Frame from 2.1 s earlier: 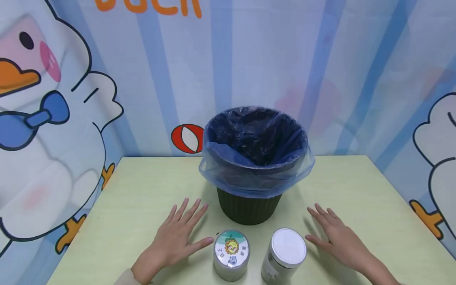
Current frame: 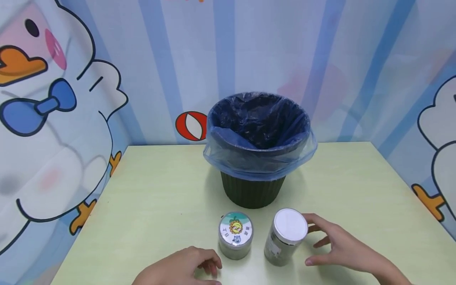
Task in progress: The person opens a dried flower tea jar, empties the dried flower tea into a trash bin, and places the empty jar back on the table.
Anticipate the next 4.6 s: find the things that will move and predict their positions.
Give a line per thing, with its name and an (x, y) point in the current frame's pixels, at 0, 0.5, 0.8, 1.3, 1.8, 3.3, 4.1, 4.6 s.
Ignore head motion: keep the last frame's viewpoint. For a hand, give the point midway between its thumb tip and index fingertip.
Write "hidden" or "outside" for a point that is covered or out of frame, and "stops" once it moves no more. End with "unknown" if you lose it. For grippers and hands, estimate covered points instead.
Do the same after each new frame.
clear plastic tea jar with label: (284, 241) (284, 241) (284, 241) (284, 241) (283, 239) (289, 232) (296, 206) (285, 198)
plain silver-white jar lid: (290, 225) (290, 225) (290, 225) (290, 225) (290, 225) (294, 215) (311, 186) (308, 182)
left hand: (220, 266) (253, 259) (262, 249) (273, 233) (279, 229) (289, 223) (289, 201) (279, 195)
right hand: (293, 230) (293, 228) (294, 228) (291, 221) (283, 216) (283, 208) (297, 181) (295, 177)

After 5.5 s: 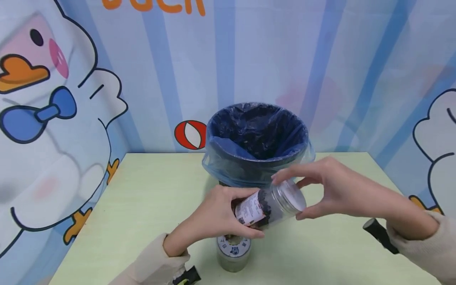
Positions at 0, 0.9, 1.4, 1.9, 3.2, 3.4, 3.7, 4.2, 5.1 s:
clear plastic tea jar with label: (265, 207) (259, 200) (258, 202) (257, 202) (255, 202) (253, 200) stops
plain silver-white jar lid: (290, 196) (285, 191) (286, 195) (283, 197) (281, 195) (279, 195) stops
left hand: (261, 205) (255, 200) (254, 202) (252, 202) (250, 201) stops
right hand: (279, 195) (273, 183) (278, 183) (273, 195) (273, 185) (270, 189) (271, 197) (268, 185) (267, 188)

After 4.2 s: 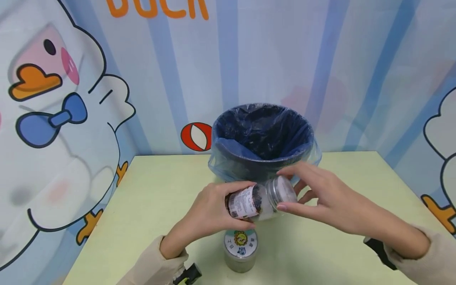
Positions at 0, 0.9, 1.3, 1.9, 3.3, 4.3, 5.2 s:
clear plastic tea jar with label: (257, 200) (257, 202) (257, 203) (255, 201) (247, 203) (241, 202) (238, 202)
plain silver-white jar lid: (283, 193) (280, 195) (283, 196) (294, 195) (313, 222) (313, 244) (314, 245)
left hand: (253, 201) (252, 202) (252, 202) (251, 202) (242, 203) (237, 202) (235, 203)
right hand: (274, 185) (272, 188) (275, 197) (282, 194) (298, 219) (302, 242) (298, 239)

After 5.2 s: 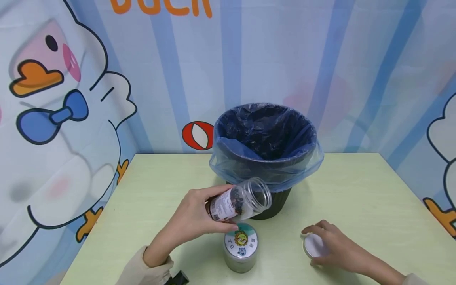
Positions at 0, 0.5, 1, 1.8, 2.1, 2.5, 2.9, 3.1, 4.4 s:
clear plastic tea jar with label: (239, 202) (234, 199) (228, 191) (219, 178) (215, 172) (212, 160) (209, 152) (209, 148) (220, 125)
left hand: (236, 203) (230, 200) (226, 194) (219, 180) (215, 175) (212, 166) (208, 158) (207, 155) (216, 128)
right hand: (299, 240) (308, 214) (319, 164) (310, 121) (303, 120) stops

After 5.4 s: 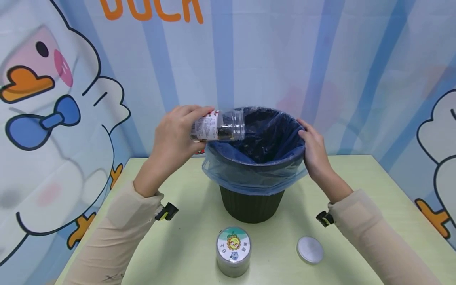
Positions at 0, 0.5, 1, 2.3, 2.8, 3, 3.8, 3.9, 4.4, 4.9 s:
clear plastic tea jar with label: (212, 126) (213, 126) (215, 124) (213, 120) (214, 117) (215, 117) (217, 115) stops
left hand: (211, 127) (212, 127) (212, 124) (210, 115) (213, 113) (214, 112) (217, 113) (218, 112) (222, 109) (225, 109)

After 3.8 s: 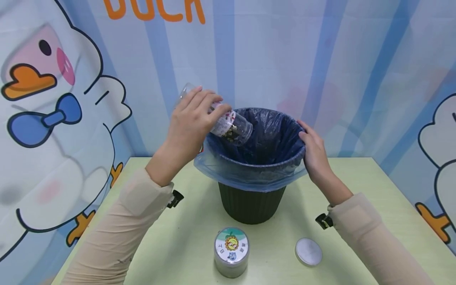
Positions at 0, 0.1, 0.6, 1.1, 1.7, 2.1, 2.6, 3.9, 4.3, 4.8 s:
left hand: (218, 113) (218, 112) (223, 110) (226, 110) (227, 111) (221, 111) (221, 108) (231, 114) (229, 116) (222, 116)

